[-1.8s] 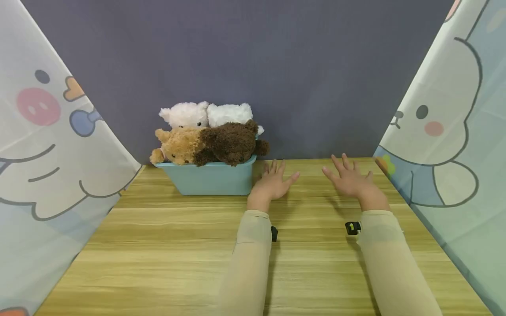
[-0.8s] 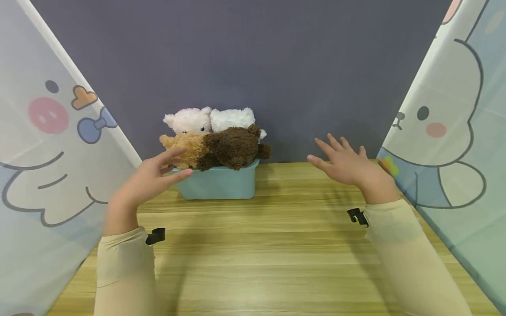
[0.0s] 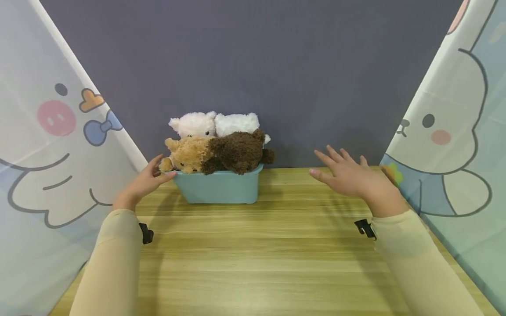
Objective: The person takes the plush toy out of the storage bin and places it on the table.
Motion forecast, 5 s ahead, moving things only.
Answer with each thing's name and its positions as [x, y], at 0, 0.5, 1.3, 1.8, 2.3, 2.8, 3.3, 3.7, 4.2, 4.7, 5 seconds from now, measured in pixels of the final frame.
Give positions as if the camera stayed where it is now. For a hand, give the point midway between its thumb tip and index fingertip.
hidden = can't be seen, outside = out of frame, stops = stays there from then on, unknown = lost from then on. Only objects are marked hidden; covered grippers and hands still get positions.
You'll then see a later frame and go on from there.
dark brown teddy bear: [239, 156] [239, 156] [239, 156] [225, 159] [223, 159] [223, 160] [223, 160] [222, 159] [226, 160] [226, 157] [235, 151]
left hand: [161, 161] [164, 161] [166, 162] [167, 157] [172, 166] [168, 158] [172, 163] stops

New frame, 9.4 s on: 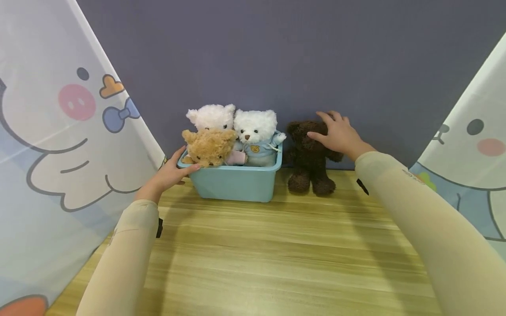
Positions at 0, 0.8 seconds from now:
right hand: [314, 119] [303, 102]

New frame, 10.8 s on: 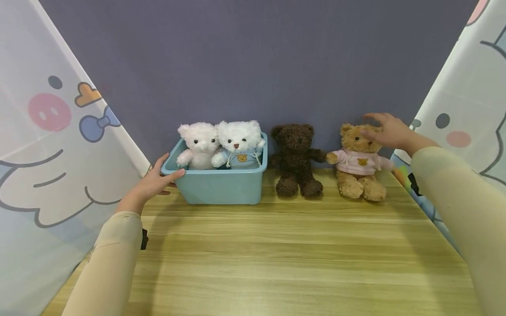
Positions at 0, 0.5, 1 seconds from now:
right hand: [367, 121] [361, 115] [336, 111]

